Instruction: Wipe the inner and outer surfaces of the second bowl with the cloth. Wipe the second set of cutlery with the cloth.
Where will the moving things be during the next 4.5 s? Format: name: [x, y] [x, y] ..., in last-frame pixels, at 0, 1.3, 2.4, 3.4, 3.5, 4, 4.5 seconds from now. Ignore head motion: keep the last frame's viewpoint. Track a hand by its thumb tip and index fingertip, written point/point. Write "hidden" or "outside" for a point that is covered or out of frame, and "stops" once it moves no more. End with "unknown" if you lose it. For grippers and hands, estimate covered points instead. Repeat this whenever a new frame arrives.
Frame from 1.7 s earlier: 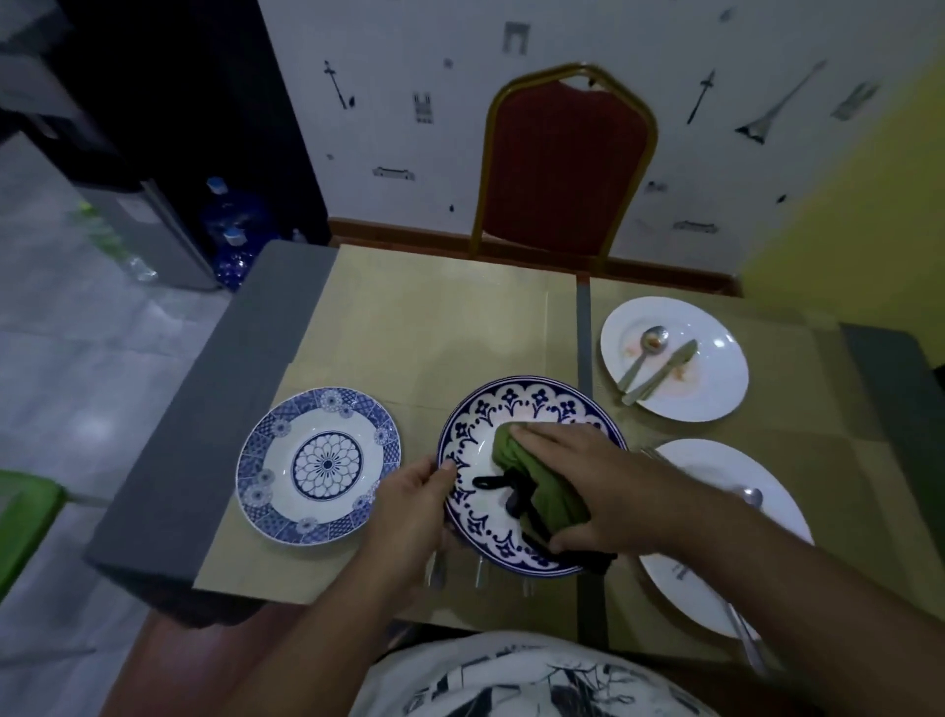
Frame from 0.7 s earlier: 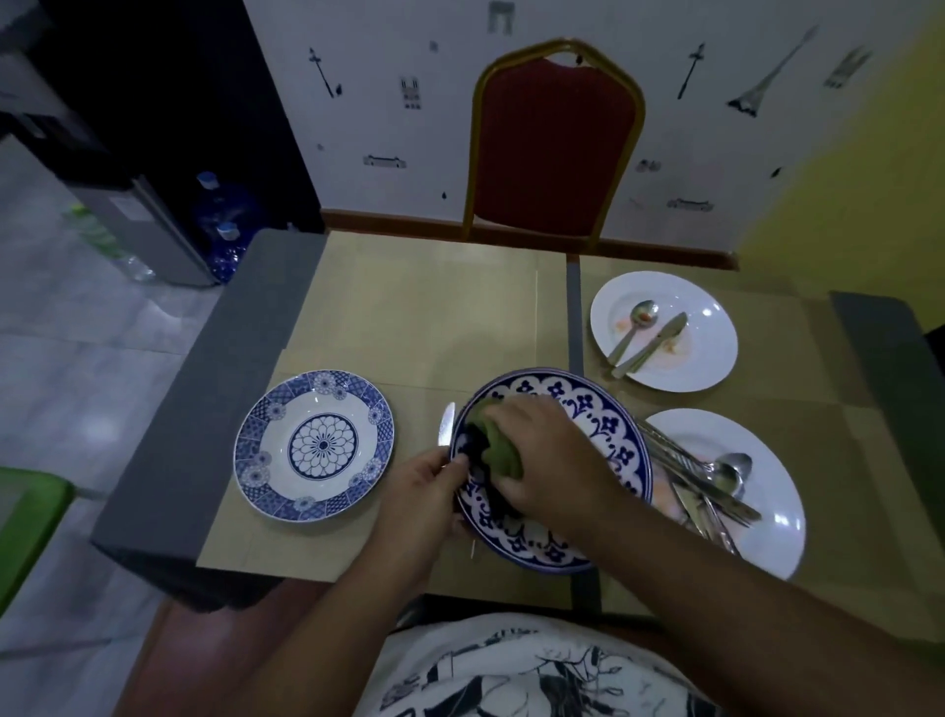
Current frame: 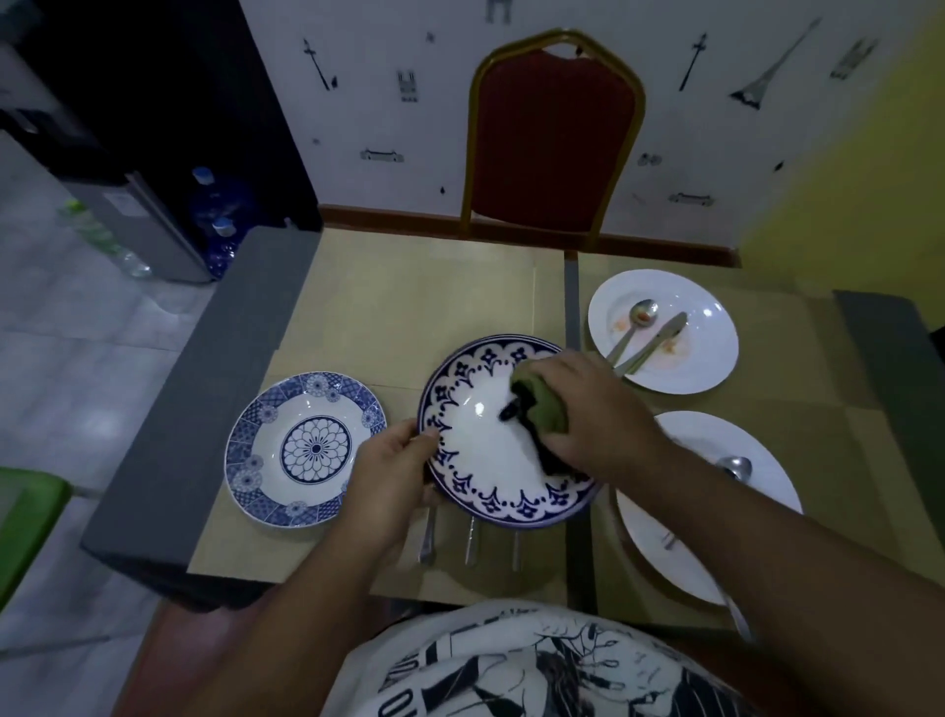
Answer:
white bowl with navy floral border: [511, 430] [412, 344] [351, 303] [361, 304] stops
green and black cloth: [540, 409] [428, 343] [389, 301] [594, 405] [634, 422] [799, 512] [795, 532]
left hand: [436, 434]/[453, 426] [341, 338]/[359, 340] [295, 284]/[300, 274] [523, 402]/[510, 360] [561, 417]/[548, 372] [674, 501]/[674, 464] [662, 471]/[671, 456]
right hand: [533, 433]/[520, 371] [420, 355]/[419, 303] [384, 308]/[382, 267] [585, 419]/[592, 363] [626, 434]/[636, 376] [790, 531]/[799, 466] [782, 550]/[794, 488]

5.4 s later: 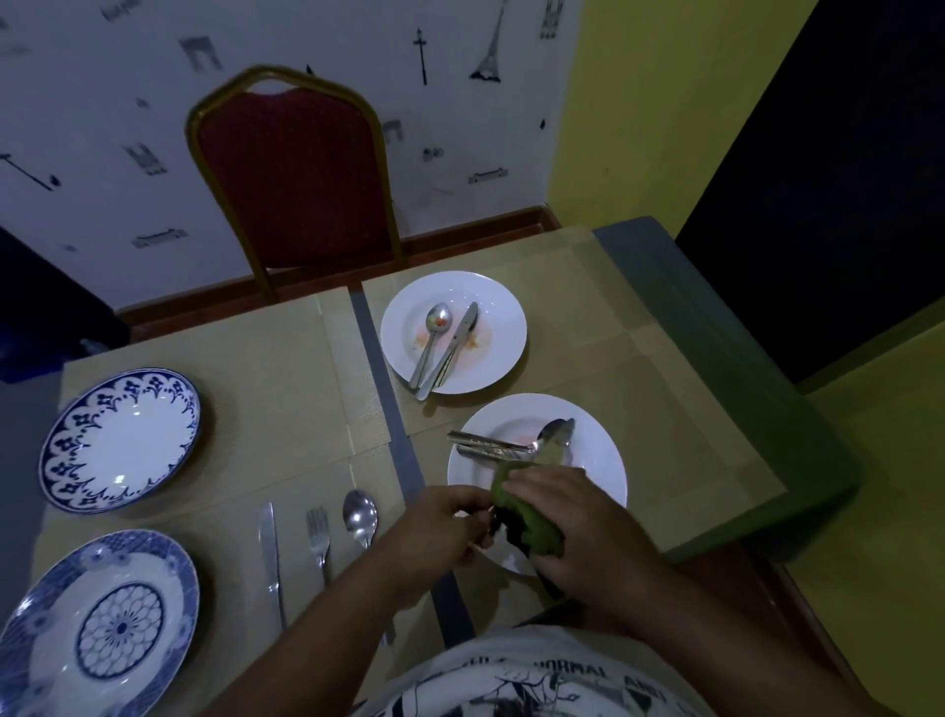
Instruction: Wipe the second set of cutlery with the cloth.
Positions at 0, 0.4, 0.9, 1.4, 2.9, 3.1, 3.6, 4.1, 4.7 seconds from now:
green and black cloth: [526, 514] [518, 496] [546, 477] [537, 470] [533, 473] [527, 483] [443, 473] [339, 443] [311, 435]
silver table knife: [494, 493] [486, 509] [480, 506] [489, 530] [472, 506] [470, 520] [347, 459] [277, 457] [267, 425]
left hand: [481, 513]/[507, 511] [465, 525]/[489, 515] [474, 536]/[484, 520] [481, 552]/[502, 531] [471, 526]/[485, 514] [483, 523]/[492, 526] [337, 469]/[373, 461] [272, 445]/[262, 442] [256, 440]/[261, 419]
right hand: [529, 555]/[504, 482] [526, 531]/[501, 472] [545, 510]/[532, 443] [536, 504]/[518, 454] [536, 500]/[516, 440] [530, 513]/[506, 452] [447, 494]/[415, 439] [343, 470]/[319, 415] [309, 455]/[296, 404]

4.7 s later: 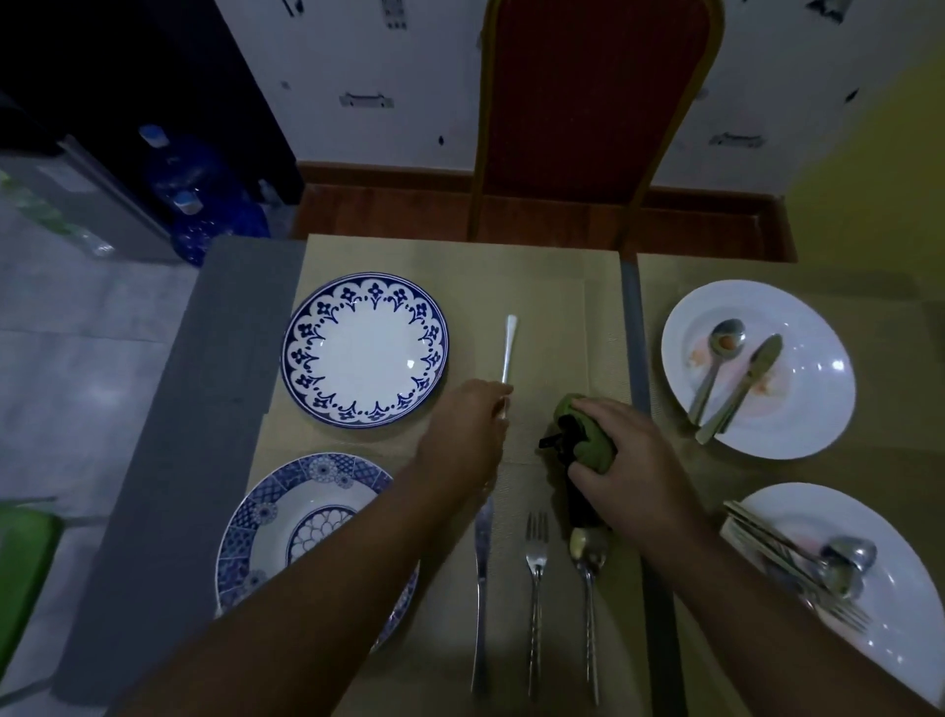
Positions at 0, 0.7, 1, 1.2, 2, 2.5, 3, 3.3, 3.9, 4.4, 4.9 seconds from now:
green and black cloth: [582, 444] [598, 464] [705, 537] [820, 601] outside outside [867, 665] [880, 646] [896, 649] [905, 682] [892, 633]
silver spoon: [791, 545] [791, 545] [792, 548] [793, 550] [796, 556] [810, 578] [794, 634] [791, 625] [775, 624] [798, 636] [810, 643]
left hand: [504, 414]/[511, 389] [536, 461]/[533, 401] [636, 514]/[638, 445] [735, 572]/[738, 504] [805, 533]/[795, 515] [807, 576]/[811, 577] [790, 620]/[826, 649] [787, 619]/[819, 636] [755, 640]/[783, 654] [809, 634]/[836, 669] [809, 650]/[847, 681]
right hand: [572, 466]/[573, 399] [590, 487]/[593, 414] [695, 562]/[698, 483] [807, 625]/[812, 545] outside [926, 698]/outside [850, 705]/[848, 630] [876, 668]/[863, 602] [887, 674]/[888, 598] outside/[891, 631] [894, 670]/[887, 611]

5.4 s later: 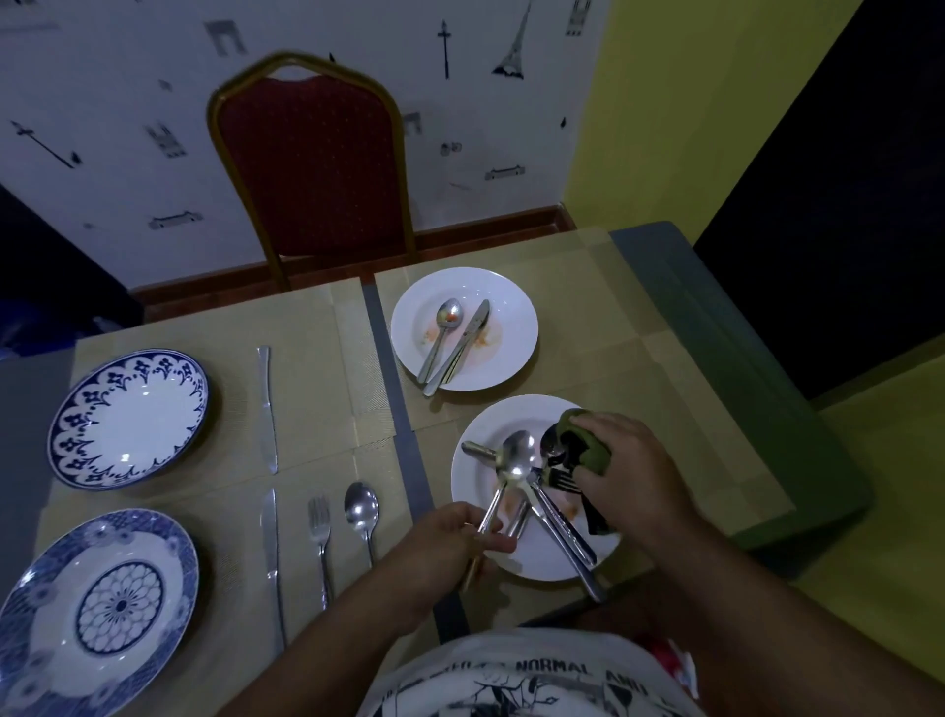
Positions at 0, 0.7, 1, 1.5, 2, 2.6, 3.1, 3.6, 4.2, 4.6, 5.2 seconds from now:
green and black cloth: [582, 451] [548, 465] [548, 468] [527, 492] [530, 472] [484, 478] [429, 463] [389, 440] [391, 443] [395, 442] [531, 452]
silver spoon: [495, 504] [490, 510] [485, 509] [496, 526] [448, 485] [388, 482] [342, 473] [345, 411] [339, 397] stops
left hand: [501, 538]/[507, 531] [477, 515]/[508, 516] [476, 508]/[501, 518] [490, 530]/[514, 528] [455, 497]/[460, 506] [381, 474]/[369, 446] [345, 442]/[358, 435] [331, 391]/[336, 385] [341, 460]/[339, 418] [343, 442]/[336, 403] [450, 487]/[445, 447]
right hand: [579, 472]/[573, 414] [554, 491]/[536, 436] [552, 491]/[531, 440] [536, 518]/[513, 475] [533, 491]/[511, 441] [485, 490]/[459, 444] [430, 477]/[404, 432] [388, 455]/[371, 410] [392, 461]/[376, 414] [396, 459]/[381, 410] [531, 468]/[512, 415]

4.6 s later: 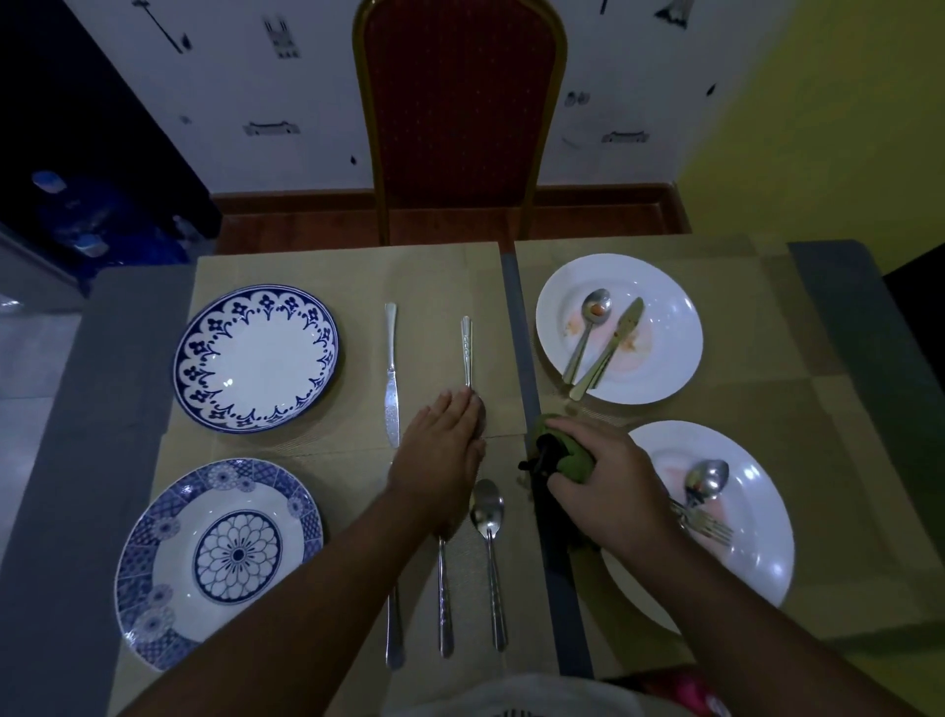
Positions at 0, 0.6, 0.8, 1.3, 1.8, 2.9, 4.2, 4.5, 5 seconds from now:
green and black cloth: [558, 457] [729, 510] [781, 524] [812, 555] [730, 545] [749, 524] [746, 527] [735, 533] [715, 550]
silver fork: [688, 516] [688, 516] [688, 516] [720, 521] [712, 591] [716, 590] [677, 594] [653, 529] [634, 547]
left hand: [481, 434]/[474, 388] [611, 519]/[604, 470] [655, 526]/[658, 496] [647, 503]/[658, 491] [656, 588]/[688, 569] [665, 584]/[693, 580] [678, 569]/[678, 569] [642, 516]/[650, 528] [640, 530]/[639, 503]
right hand: [557, 476]/[546, 417] [725, 528]/[713, 462] [782, 550]/[767, 483] [807, 578]/[794, 509] [735, 579]/[713, 510] [752, 550]/[736, 485] [749, 551]/[725, 486] [738, 549]/[719, 487] [714, 569]/[693, 508]

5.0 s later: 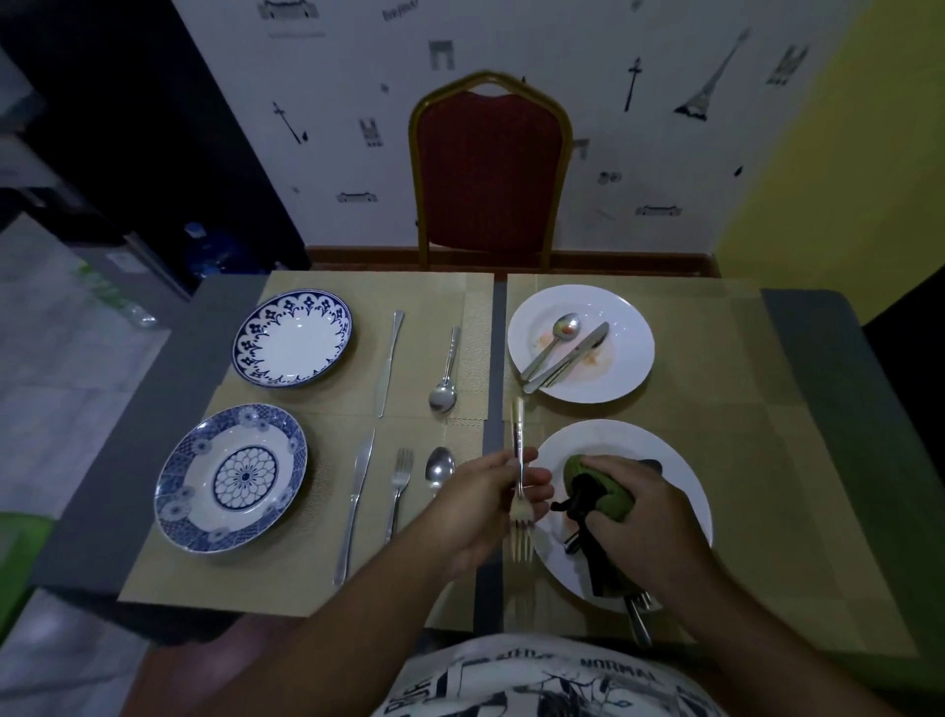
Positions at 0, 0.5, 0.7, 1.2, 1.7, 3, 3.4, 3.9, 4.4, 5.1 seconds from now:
green and black cloth: [594, 498] [558, 492] [531, 481] [452, 410] [445, 415] [490, 436] [638, 489] [675, 512] [628, 540] [637, 479]
silver fork: [520, 480] [515, 486] [486, 475] [409, 394] [414, 385] [417, 372] stops
silver table knife: [619, 565] [619, 565] [619, 565] [619, 565] [619, 565] [619, 565] [619, 565] [621, 558] [607, 544] [571, 546]
left hand: [528, 469]/[539, 456] [512, 472]/[526, 471] [481, 461]/[491, 459] [406, 379]/[410, 381] [400, 409]/[407, 393] [452, 443]/[453, 393] [580, 531]/[570, 528] [621, 561]/[621, 588] [598, 555]/[617, 569] [561, 559]/[577, 557]
right hand: [593, 516]/[578, 460] [560, 509]/[538, 452] [533, 498]/[510, 444] [451, 427]/[439, 382] [447, 429]/[434, 386] [489, 445]/[480, 397] [643, 502]/[619, 450] [684, 535]/[651, 479] [658, 576]/[606, 517] [644, 503]/[620, 462]

